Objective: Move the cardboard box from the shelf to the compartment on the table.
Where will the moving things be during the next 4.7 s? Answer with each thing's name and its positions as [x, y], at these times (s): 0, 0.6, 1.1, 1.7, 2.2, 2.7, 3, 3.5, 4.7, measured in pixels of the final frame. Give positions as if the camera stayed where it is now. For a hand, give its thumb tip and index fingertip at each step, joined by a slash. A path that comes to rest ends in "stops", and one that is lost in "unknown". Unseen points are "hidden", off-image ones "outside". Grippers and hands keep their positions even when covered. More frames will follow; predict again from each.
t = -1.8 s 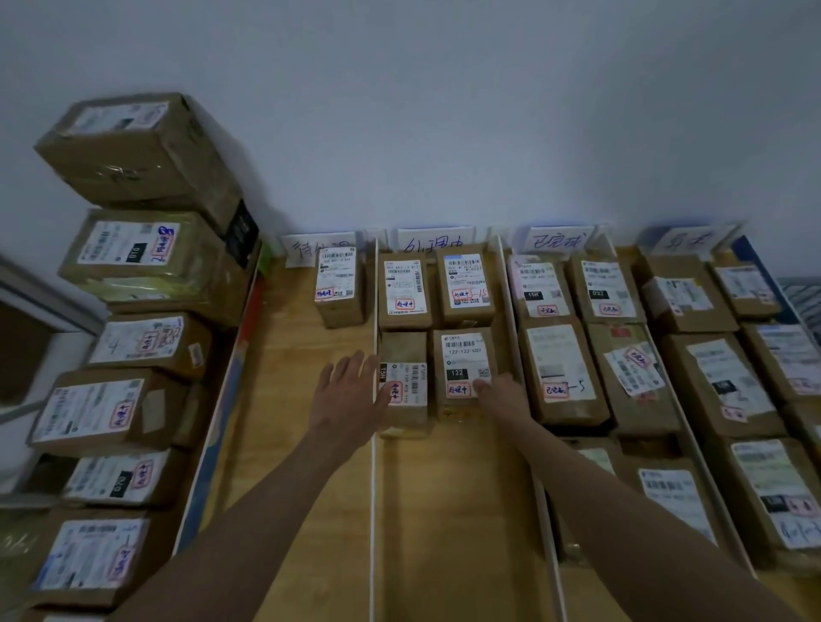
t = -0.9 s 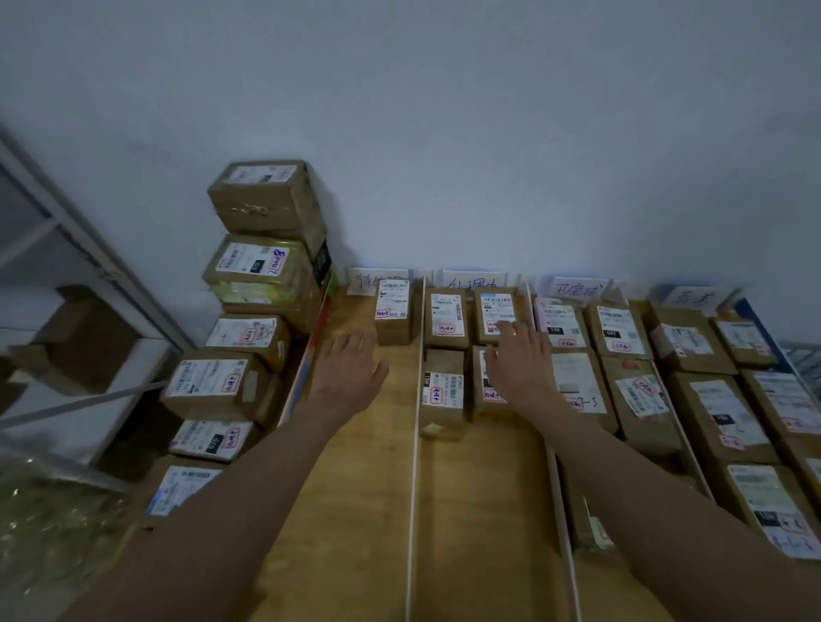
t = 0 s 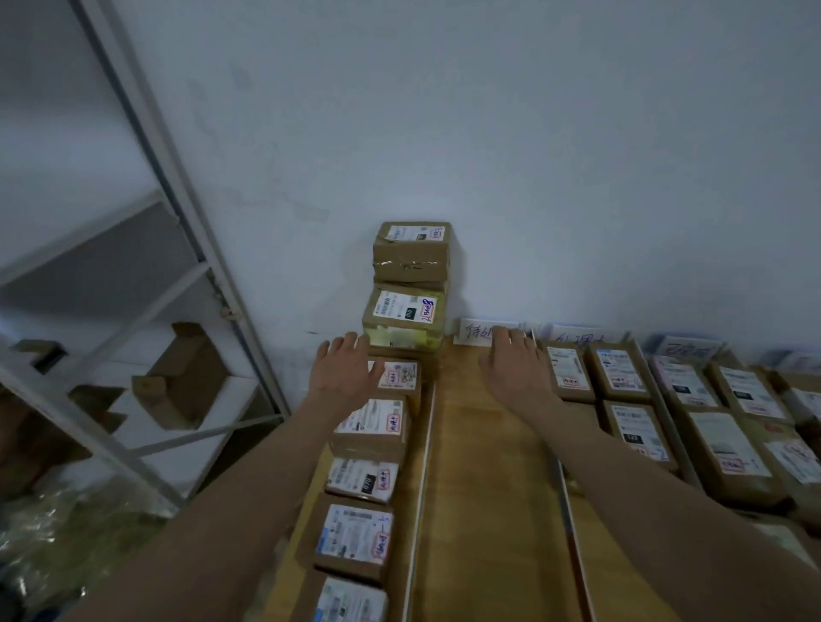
large cardboard box with 150 label: [412, 250] [412, 250] [415, 247] [410, 254] [440, 294] [522, 367] [539, 436] [650, 489] outside
left hand: [382, 354]/[365, 335] [374, 263]/[363, 248] [390, 237]/[378, 251] [396, 227]/[379, 231] [422, 249]/[404, 245] [459, 358]/[441, 350] [468, 416]/[451, 398] [569, 461]/[542, 436] outside
right hand: [487, 351]/[495, 335] [440, 261]/[452, 250] [438, 236]/[445, 245] [439, 246]/[457, 256] [454, 289]/[465, 305] [536, 368]/[550, 387] [553, 440]/[567, 457] [680, 499]/[692, 521] outside

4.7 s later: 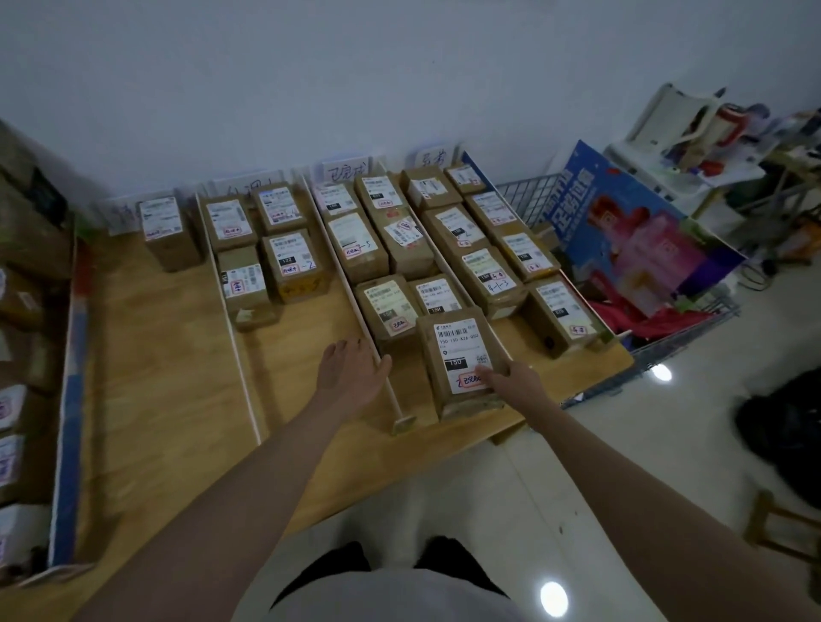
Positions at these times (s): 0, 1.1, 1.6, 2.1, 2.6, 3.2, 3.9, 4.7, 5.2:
large cardboard box with 150 label: [462, 360] [441, 377] [436, 382] [421, 382] [421, 379] [418, 373] stops
small cardboard box with blue-striped label: [22, 539] [22, 539] [22, 539] [22, 539] [22, 539] [22, 539] [22, 539] [22, 539] outside
left hand: [386, 353]/[365, 351] [407, 413]/[382, 407] [400, 426]/[394, 427] [416, 435]/[392, 417] [423, 428]/[381, 398] [418, 400]/[375, 384] [156, 462]/[107, 459] outside outside
right hand: [477, 369]/[485, 372] [453, 393]/[467, 386] [449, 398]/[461, 393] [436, 394]/[449, 391] [436, 390]/[446, 392] [448, 355]/[453, 342] [268, 380]/[267, 343] [8, 518]/[28, 476] outside

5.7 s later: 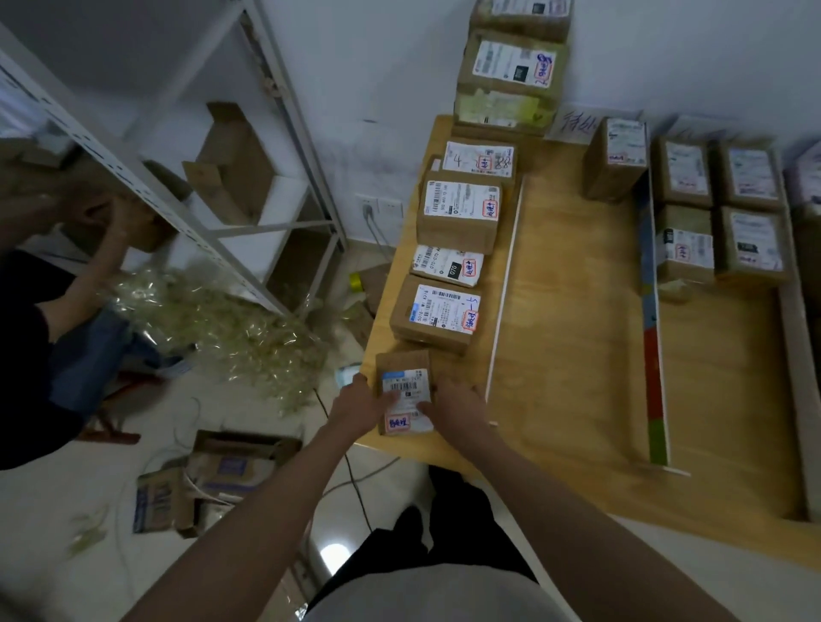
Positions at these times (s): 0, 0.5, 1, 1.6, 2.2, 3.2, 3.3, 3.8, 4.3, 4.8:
small cardboard box with blue-striped label: [405, 392] [380, 399] [452, 352] [594, 293] [586, 228] [572, 195] [569, 186] [577, 155] stops
left hand: [398, 391]/[370, 386] [384, 409]/[365, 403] [463, 359]/[435, 350] [627, 288]/[587, 293] [611, 217]/[574, 218] [589, 215]/[574, 190] [588, 207]/[571, 177] [592, 180]/[582, 147] [585, 213]/[575, 180] [478, 270]/[463, 234]
right hand: [422, 398]/[434, 387] [420, 383]/[418, 395] [558, 342]/[569, 319] [751, 286]/[753, 269] [705, 214]/[711, 197] [654, 187]/[661, 171] [657, 182]/[662, 168] [681, 173]/[691, 155] [694, 188]/[707, 162] [631, 260]/[641, 229]

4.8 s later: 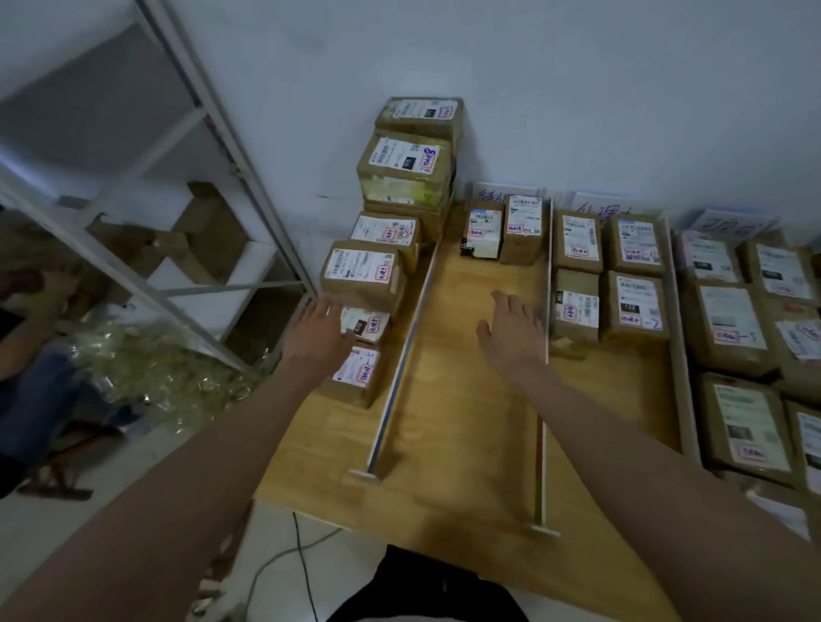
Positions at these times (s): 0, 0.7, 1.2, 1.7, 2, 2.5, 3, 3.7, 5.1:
medium cardboard box with blue-striped label: [353, 371] [341, 364] [324, 383] [320, 381] [356, 352] [458, 330] [483, 284] [470, 270] [469, 271]
left hand: [350, 327]/[340, 295] [322, 372]/[311, 356] [304, 375]/[303, 345] [299, 356]/[293, 344] [317, 323]/[317, 311] [398, 295]/[395, 271] [435, 243]/[426, 224] [449, 248]/[441, 232] [336, 262]/[322, 249]
right hand: [483, 319]/[495, 291] [370, 368]/[376, 349] [329, 393]/[353, 378] [319, 398]/[339, 390] [350, 367]/[370, 367] [456, 342]/[470, 346] [482, 295]/[497, 300] [469, 281]/[485, 281] [410, 273]/[413, 268]

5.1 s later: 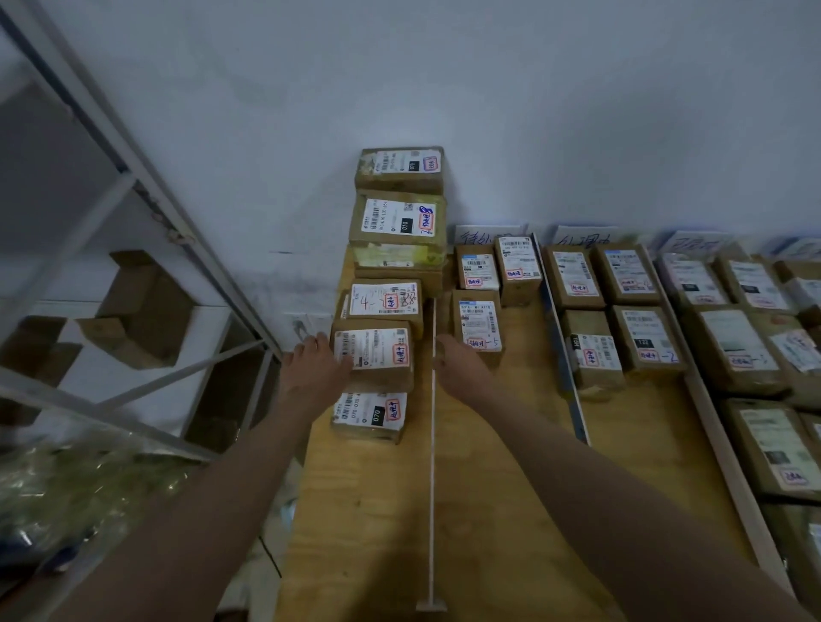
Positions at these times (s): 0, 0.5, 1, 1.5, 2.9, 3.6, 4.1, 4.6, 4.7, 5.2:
tall cardboard box with white side sticker: [373, 355] [365, 362] [362, 386] [516, 415] [666, 464] [618, 436] [626, 437] stops
small cardboard box with 070 label: [369, 413] [369, 413] [369, 413] [369, 413] [369, 413] [369, 413] [369, 413] [369, 413] [369, 413] [366, 432]
left hand: [348, 352]/[324, 337] [345, 350]/[325, 338] [341, 348]/[338, 326] [458, 378]/[449, 352] [607, 447]/[576, 414] [574, 440]/[547, 411] [456, 467]/[422, 441] [343, 455]/[313, 435] [341, 446]/[315, 429] [346, 425]/[332, 405]
right hand: [438, 354]/[436, 345] [398, 357]/[405, 342] [375, 380]/[389, 383] [530, 416]/[542, 431] [685, 474]/[697, 494] [630, 443]/[634, 452] [544, 403]/[545, 376] [422, 411]/[409, 386] [416, 411]/[398, 391] [387, 431]/[392, 429]

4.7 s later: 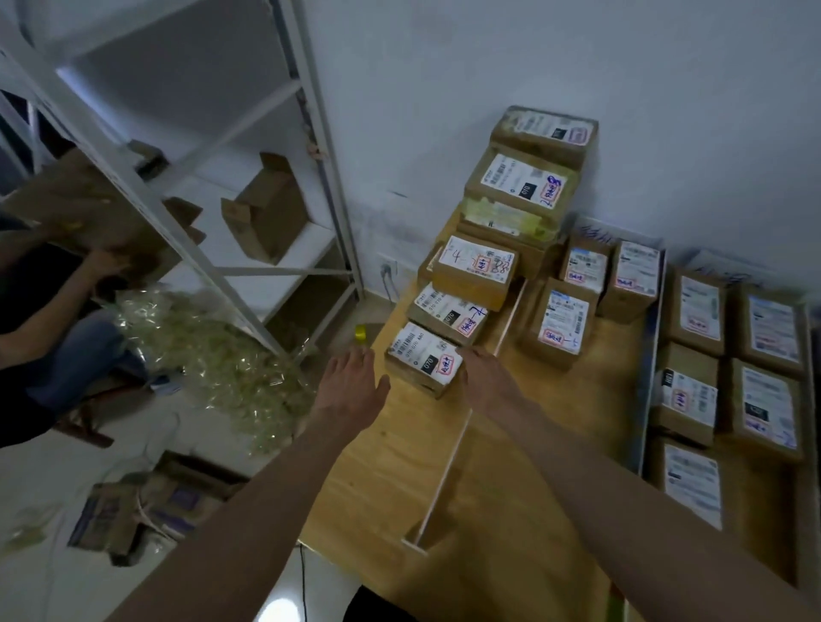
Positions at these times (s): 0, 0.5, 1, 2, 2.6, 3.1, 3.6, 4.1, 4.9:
small cardboard box with 070 label: [425, 358] [413, 373] [407, 370] [576, 387] [760, 509] outside [804, 523] [779, 509] [763, 509]
left hand: [388, 372]/[371, 348] [398, 358]/[392, 337] [413, 369]/[393, 365] [598, 383]/[565, 375] [803, 516]/[740, 499] outside/[810, 516] outside/[772, 481] [808, 534]/[776, 471] [770, 436]/[742, 376]
right hand: [467, 371]/[457, 348] [433, 380]/[437, 381] [423, 388]/[432, 384] [742, 426]/[777, 406] outside outside outside outside outside

